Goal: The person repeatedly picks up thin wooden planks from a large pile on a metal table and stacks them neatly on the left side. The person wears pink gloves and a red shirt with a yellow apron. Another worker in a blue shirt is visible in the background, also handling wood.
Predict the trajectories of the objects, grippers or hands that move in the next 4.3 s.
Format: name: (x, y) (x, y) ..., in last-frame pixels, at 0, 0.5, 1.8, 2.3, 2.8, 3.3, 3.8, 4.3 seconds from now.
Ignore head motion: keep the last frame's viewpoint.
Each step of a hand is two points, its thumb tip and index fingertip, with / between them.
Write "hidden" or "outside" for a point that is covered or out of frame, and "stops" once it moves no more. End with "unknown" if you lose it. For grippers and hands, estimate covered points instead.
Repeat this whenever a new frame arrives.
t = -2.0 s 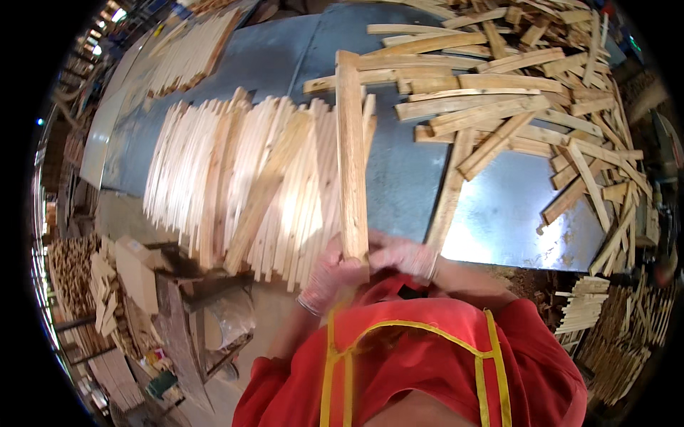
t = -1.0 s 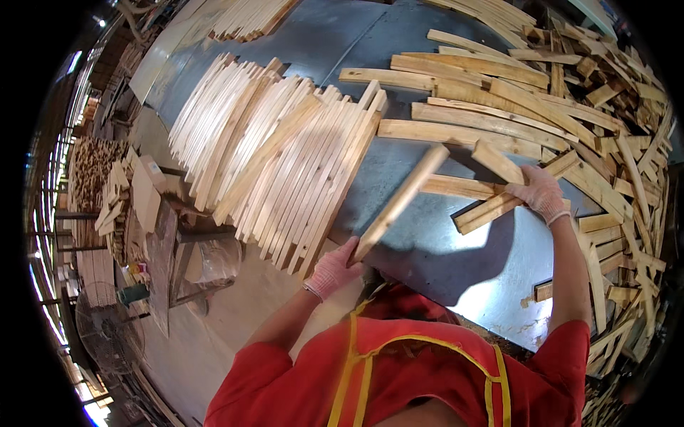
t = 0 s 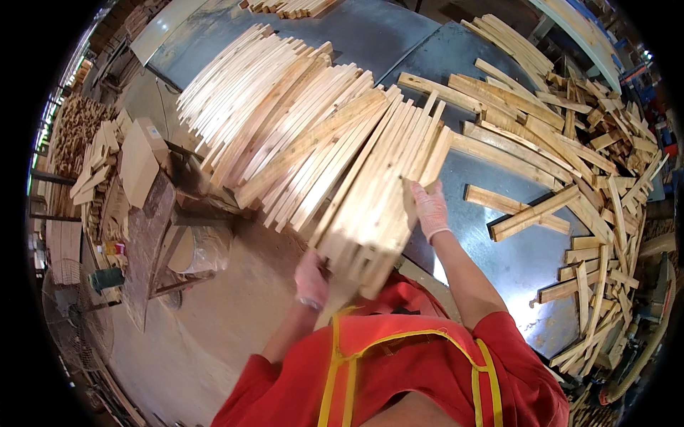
bundle of thin wooden planks: (383, 192) (412, 190) (382, 194) (376, 203) (381, 202) (373, 204) (373, 204) (390, 200)
wooden plank: hidden hidden hidden hidden hidden hidden (385, 217) (419, 209)
left hand: (315, 250)/(321, 252) (393, 189)/(366, 174) (342, 182)/(356, 160) (325, 292)/(327, 294) (342, 268)/(353, 272) (323, 277)/(335, 278) (331, 293)/(334, 274) (344, 286)/(342, 285)
right hand: (414, 183)/(434, 180) (427, 182)/(443, 178) (418, 222)/(426, 200) (407, 214)/(411, 186) (412, 225)/(420, 205) (398, 241)/(404, 223) (379, 208)/(382, 201) (396, 234)/(410, 216)

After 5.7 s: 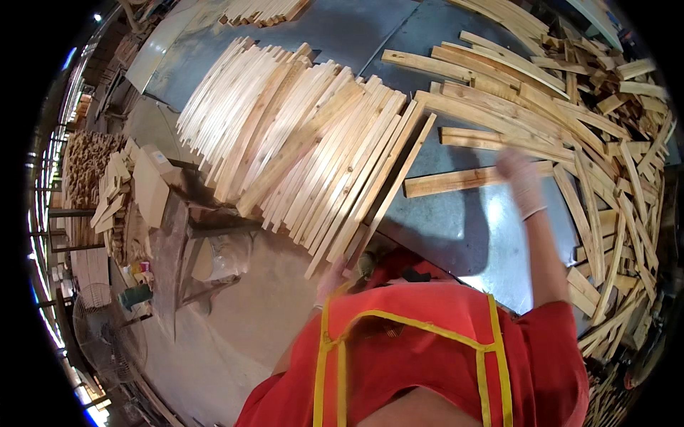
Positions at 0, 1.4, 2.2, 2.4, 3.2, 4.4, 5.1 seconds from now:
bundle of thin wooden planks: (366, 184) (360, 178) (319, 123) (294, 111) (299, 113) hidden hidden
wooden plank: (477, 177) (477, 177) (477, 177) (477, 177) (462, 180) hidden hidden
left hand: (340, 260)/(346, 259) (277, 235)/(290, 232) (271, 169)/(270, 149) (240, 151)/(240, 136) (358, 205)/(370, 175) (336, 161)/(341, 135) (459, 155)/(468, 127)
right hand: (540, 150)/(539, 136) (382, 183)/(400, 171) (333, 154)/(346, 153) (296, 135)/(316, 137) (401, 191)/(404, 175) unknown

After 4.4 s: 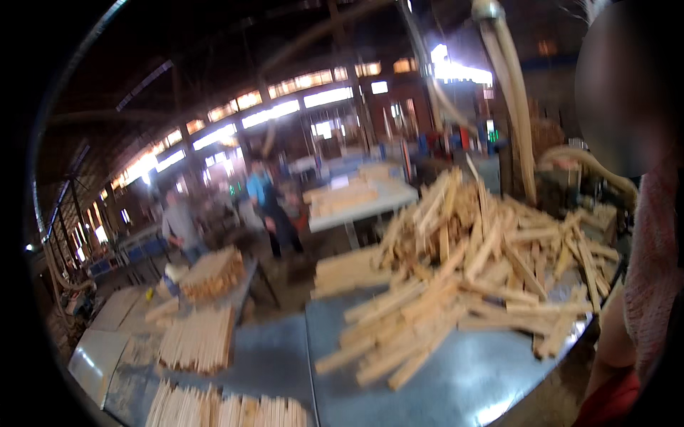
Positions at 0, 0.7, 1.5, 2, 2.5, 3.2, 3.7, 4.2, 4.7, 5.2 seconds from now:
wooden plank: (424, 350) (424, 350) (422, 385) (312, 426) outside outside outside hidden hidden hidden
pair of narrow wooden planks: (474, 356) (474, 356) (474, 356) (474, 356) (474, 356) (422, 378) (373, 395) outside (315, 426) hidden
pale wooden plank: hidden hidden (571, 323) (571, 324) (571, 326) (453, 355) hidden hidden hidden hidden
wooden plank: (471, 317) (471, 317) (471, 317) (471, 317) (471, 317) (471, 317) (471, 317) (466, 317) (430, 207) hidden
wooden plank: hidden hidden hidden (447, 397) (447, 397) (447, 397) (447, 397) (447, 397) (454, 381) (449, 374)
left hand: outside (414, 381)/(402, 363) (423, 417)/(421, 413) outside (460, 414)/(444, 407) (414, 413)/(410, 409) outside outside outside/(418, 417) (437, 419)/(431, 408)
right hand: (515, 271)/(519, 215) (552, 284)/(559, 266) (502, 365)/(513, 362) (564, 357)/(572, 354) (556, 364)/(557, 364) (464, 402)/(462, 398) outside (470, 349)/(473, 342) (457, 232)/(457, 229) (488, 346)/(488, 341)

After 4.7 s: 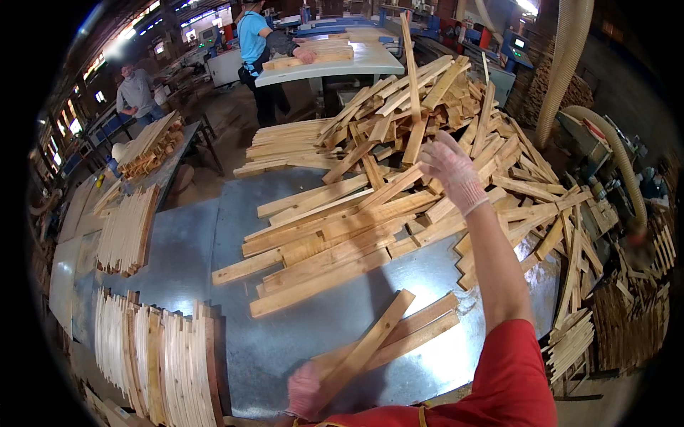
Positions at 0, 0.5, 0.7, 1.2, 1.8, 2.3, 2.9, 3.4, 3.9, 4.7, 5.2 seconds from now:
wooden plank: (363, 350) (355, 348) (292, 355) (210, 359) (213, 371) (213, 371) (213, 371) hidden hidden hidden hidden
pair of brownish wooden planks: (393, 336) (388, 343) (382, 347) (370, 329) (379, 335) stops
wooden plank: (321, 282) (321, 282) (321, 282) (321, 282) (277, 301) (277, 298) (238, 290) (271, 334) (226, 354) (221, 381) hidden
wooden plank: (440, 310) (440, 310) (440, 310) (440, 310) (440, 310) (440, 310) (440, 310) (451, 310) (441, 309) (369, 360) (231, 362)
left hand: (331, 390)/(318, 368) (330, 391)/(329, 371) (300, 405)/(307, 397) (232, 399)/(213, 382) (267, 403)/(244, 390) (258, 401)/(238, 385) (253, 399)/(240, 384) (278, 384)/(268, 359) (236, 394)/(221, 381) (297, 389)/(290, 376) (234, 400)/(222, 390)
right hand: (435, 144)/(437, 137) (423, 314)/(427, 304) (389, 359)/(389, 337) (378, 342)/(371, 323) (271, 311)/(264, 302) (279, 312)/(265, 293) (269, 318)/(267, 285) (466, 327)/(479, 313) (479, 331)/(489, 310) (362, 392)/(362, 382) (424, 289)/(430, 287)

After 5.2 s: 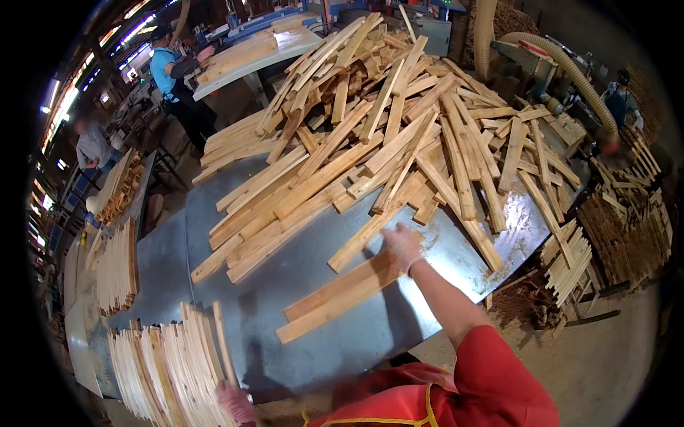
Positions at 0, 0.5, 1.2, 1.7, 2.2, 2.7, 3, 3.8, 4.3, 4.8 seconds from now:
knotty wooden plank: (374, 224) (357, 248) (301, 279) (275, 283) (285, 285) (302, 280) (337, 264) hidden hidden hidden
dark-stained wooden plank: (406, 162) (404, 168) (334, 317) (311, 274) (322, 263) (329, 271) (311, 246) hidden hidden hidden
pale wooden plank: hidden hidden hidden hidden hidden (445, 157) (445, 157) (432, 219) (309, 327) (308, 313)
wooden plank: (460, 211) (460, 211) (460, 211) (460, 211) (460, 211) (460, 211) (460, 211) (460, 211) (460, 211) (359, 274)
left hand: (239, 390)/(226, 382) (290, 348)/(270, 328) (292, 326)/(312, 321) (298, 348)/(284, 335) (312, 352)/(277, 335) (328, 339)/(327, 335) (353, 327)/(350, 317) (366, 365)/(360, 355) (330, 367)/(302, 340) (321, 346)/(322, 334)
right hand: (382, 233)/(390, 231) (382, 211)/(379, 214) (337, 331)/(335, 314) (347, 319)/(341, 296) (362, 325)/(372, 292) (369, 323)/(363, 313) (362, 330)/(354, 323) (402, 259)/(390, 244) (348, 306)/(339, 295) (379, 318)/(384, 299)

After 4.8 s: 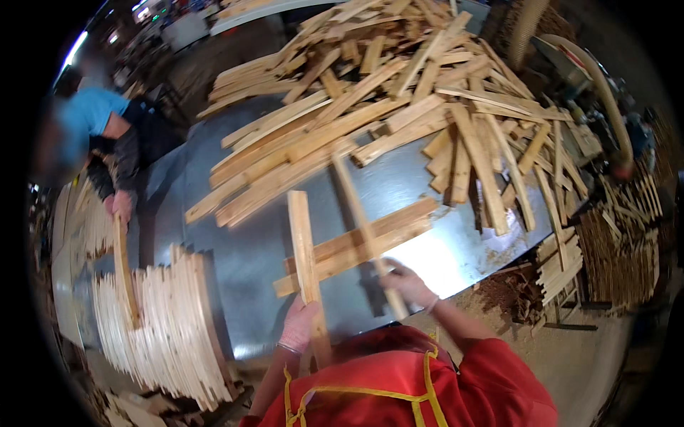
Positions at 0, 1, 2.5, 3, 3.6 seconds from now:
pale wooden plank: (307, 267) (265, 275) hidden hidden hidden
wooden plank: (366, 233) (277, 268) (232, 298) hidden hidden
wooden plank: hidden (386, 242) (347, 245) (224, 278) (217, 311)
left hand: (317, 305)/(318, 291) (282, 308)/(269, 295) (250, 352)/(234, 337) (256, 311)/(258, 309) (261, 310)/(248, 294)
right hand: (381, 281)/(385, 262) (392, 269)/(377, 261) (359, 316)/(357, 301) (303, 344)/(301, 316) (442, 237)/(457, 224)

